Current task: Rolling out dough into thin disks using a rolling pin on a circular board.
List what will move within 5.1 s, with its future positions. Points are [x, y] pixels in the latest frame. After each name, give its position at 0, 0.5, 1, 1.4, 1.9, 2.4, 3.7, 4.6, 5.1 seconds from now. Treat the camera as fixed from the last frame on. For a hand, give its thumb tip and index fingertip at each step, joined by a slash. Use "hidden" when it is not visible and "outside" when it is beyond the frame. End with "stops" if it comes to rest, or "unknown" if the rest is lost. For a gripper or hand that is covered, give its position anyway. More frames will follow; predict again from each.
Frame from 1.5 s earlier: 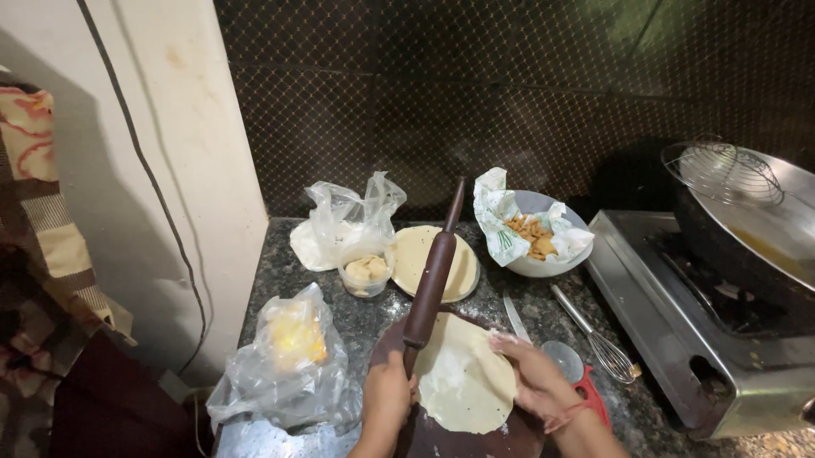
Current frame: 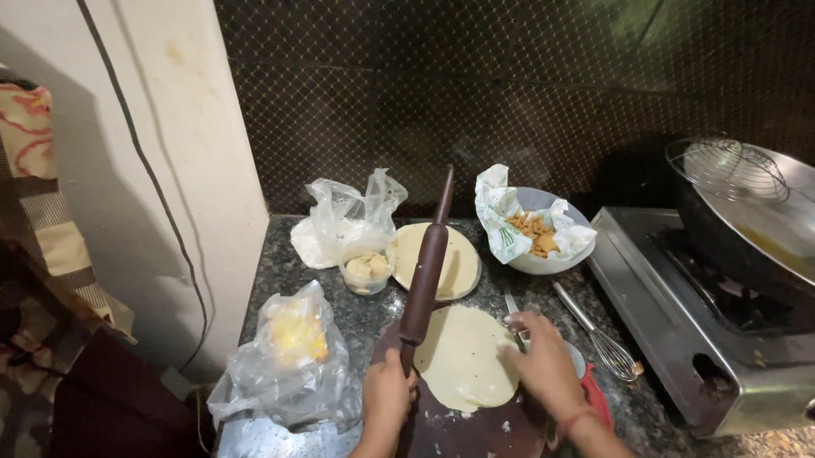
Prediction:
right hand: [502, 348]/[512, 324] [471, 412]/[473, 398] [471, 417]/[475, 402] [472, 426]/[473, 404] [474, 426]/[476, 407] [472, 416]/[476, 400] [490, 415]/[487, 396] [496, 372]/[487, 365] [478, 374]/[480, 356]

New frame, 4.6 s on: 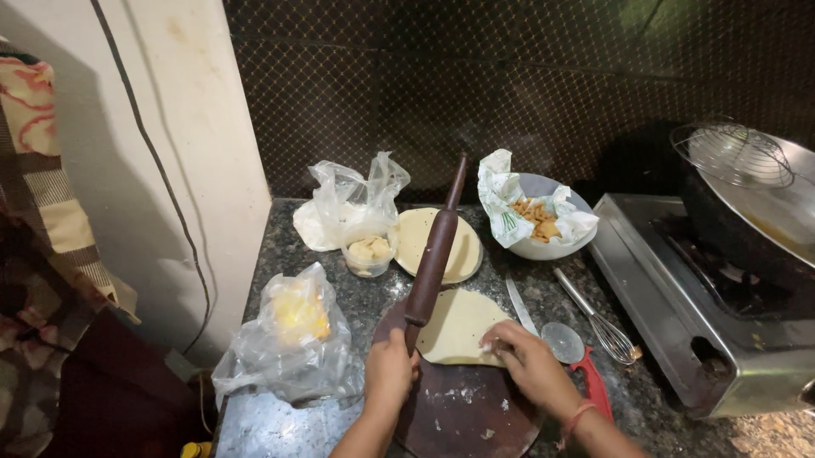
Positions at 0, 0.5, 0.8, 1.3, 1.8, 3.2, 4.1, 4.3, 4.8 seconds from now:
dark brown wooden rolling pin: [432, 267] [432, 267] [433, 265] [432, 265] [430, 263] [433, 258] [416, 261] [418, 261] [425, 256]
thin speckled dough disk: [463, 331] [459, 329] [462, 329] [470, 355] stops
left hand: [395, 330]/[414, 362] [396, 328]/[415, 361] [397, 329]/[414, 363] [398, 329]/[417, 361] [395, 328]/[414, 358] [407, 314]/[425, 352] [395, 316]/[417, 358] [396, 314]/[420, 356] [401, 313]/[420, 349]
right hand: [497, 353]/[487, 347] [478, 354]/[481, 337] [481, 350]/[481, 341] [482, 404]/[459, 395] [442, 379]/[448, 329] [349, 226]/[347, 223] [473, 317]/[477, 313] [465, 401]/[459, 359] [446, 405]/[441, 354]

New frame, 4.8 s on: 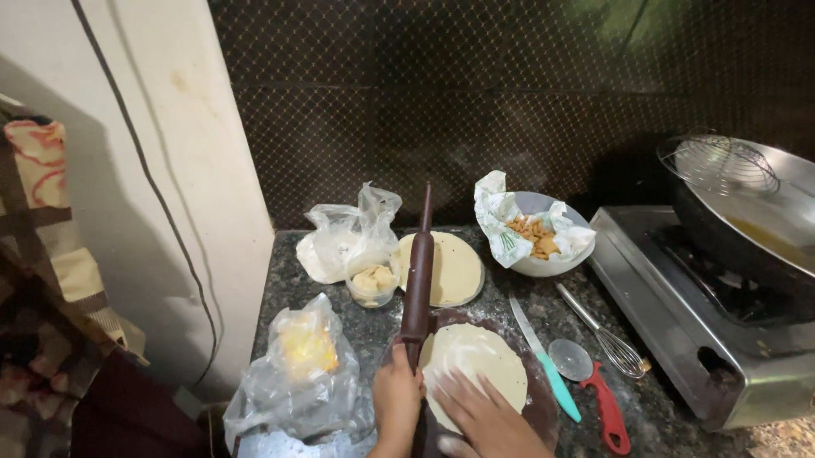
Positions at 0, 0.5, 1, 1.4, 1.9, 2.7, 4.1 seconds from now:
thin speckled dough disk: [474, 379] [463, 383] [461, 385] [464, 385] [463, 376] stops
right hand: [449, 439]/[441, 385] [434, 390]/[445, 342] [482, 381]/[466, 363] [469, 446]/[469, 389] [444, 408]/[440, 358] [449, 373]/[459, 327] [480, 432]/[479, 373]

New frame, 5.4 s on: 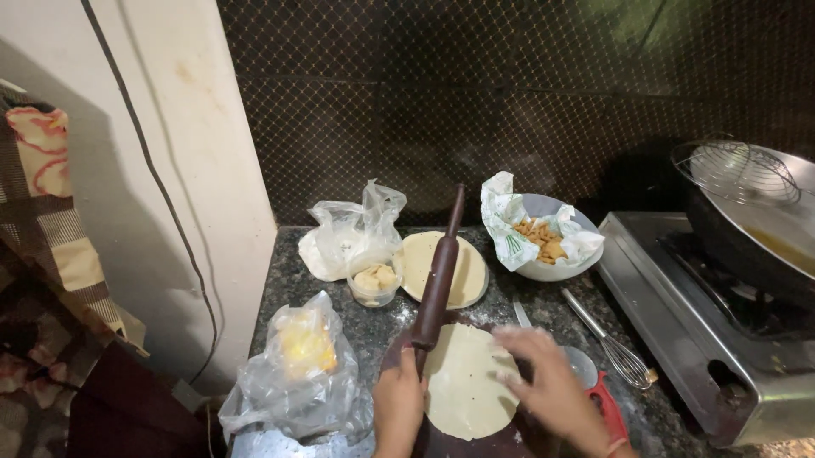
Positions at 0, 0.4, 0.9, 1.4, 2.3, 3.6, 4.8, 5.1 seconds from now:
dark brown wooden rolling pin: [436, 293] [474, 373] [463, 393] [462, 334] [474, 410] [466, 425] [477, 440] [477, 372]
left hand: [408, 347]/[424, 389] [406, 378]/[384, 410] [384, 382]/[370, 363] [382, 289]/[383, 276] [386, 398]/[369, 424] [391, 418]/[361, 401] [398, 419]/[391, 411] [409, 344]/[401, 323]
right hand: [505, 373]/[500, 350] [547, 354]/[536, 320] [534, 363]/[537, 362] [510, 287]/[518, 290] [535, 370]/[541, 361] [531, 377]/[538, 370] [541, 390]/[548, 381] [530, 328]/[544, 327]

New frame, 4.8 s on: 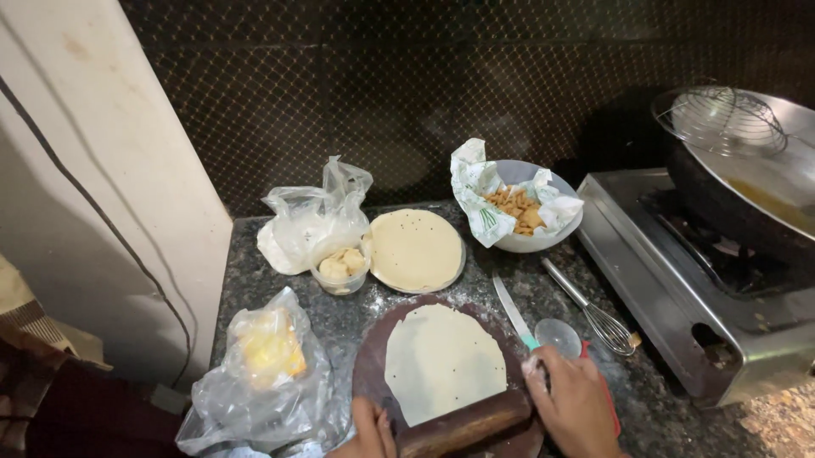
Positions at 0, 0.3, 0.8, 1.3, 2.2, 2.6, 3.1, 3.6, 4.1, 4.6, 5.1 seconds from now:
dark brown wooden rolling pin: [463, 426] [460, 358] [456, 337] [480, 417] outside outside outside [457, 370] [464, 305] [459, 378] [452, 365]
thin speckled dough disk: [444, 369] [447, 371] [448, 372] [443, 373] [442, 372] [459, 368] [451, 372] [452, 359] [454, 341] [457, 388] [448, 372]
left hand: [381, 411]/[374, 403] [385, 335]/[374, 315] [378, 306]/[370, 293] [400, 408]/[388, 403] [403, 420]/[377, 441] [404, 418]/[380, 440] [403, 420]/[380, 440] [383, 311]/[372, 319] [410, 247]/[406, 239] [391, 338]/[374, 344] [392, 339]/[367, 353]
right hand: [527, 370]/[534, 359] [513, 305]/[528, 302] [499, 280]/[511, 283] [549, 372]/[553, 370] [457, 336]/[461, 323] [478, 305]/[459, 304] [537, 339]/[520, 364] [527, 350]/[532, 335] [518, 270]/[527, 257] [529, 350]/[531, 338] [483, 398]/[457, 340]

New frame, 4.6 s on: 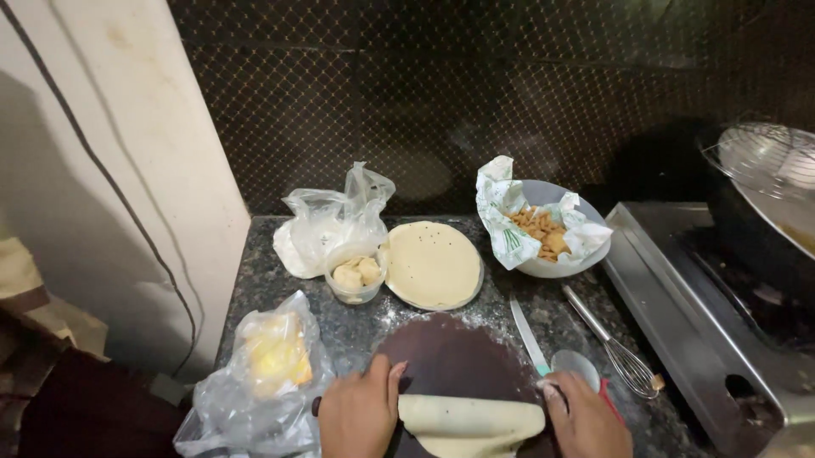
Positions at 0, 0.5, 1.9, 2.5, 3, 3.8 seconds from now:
dark brown wooden rolling pin: [471, 416] [467, 405] [446, 346] [460, 405] [433, 395] [446, 443]
thin speckled dough disk: [469, 427] [463, 413] [447, 379] [443, 378] [446, 388] [442, 386]
left hand: [401, 365]/[383, 369] [404, 368]/[375, 380] [371, 295]/[360, 293] [376, 385]/[370, 368] [344, 390]/[333, 367] [364, 439]/[361, 416]
right hand: [548, 391]/[550, 377] [499, 446]/[475, 378] [491, 292]/[497, 287] [524, 357]/[523, 347] [485, 335]/[490, 330] [521, 399]/[512, 377]

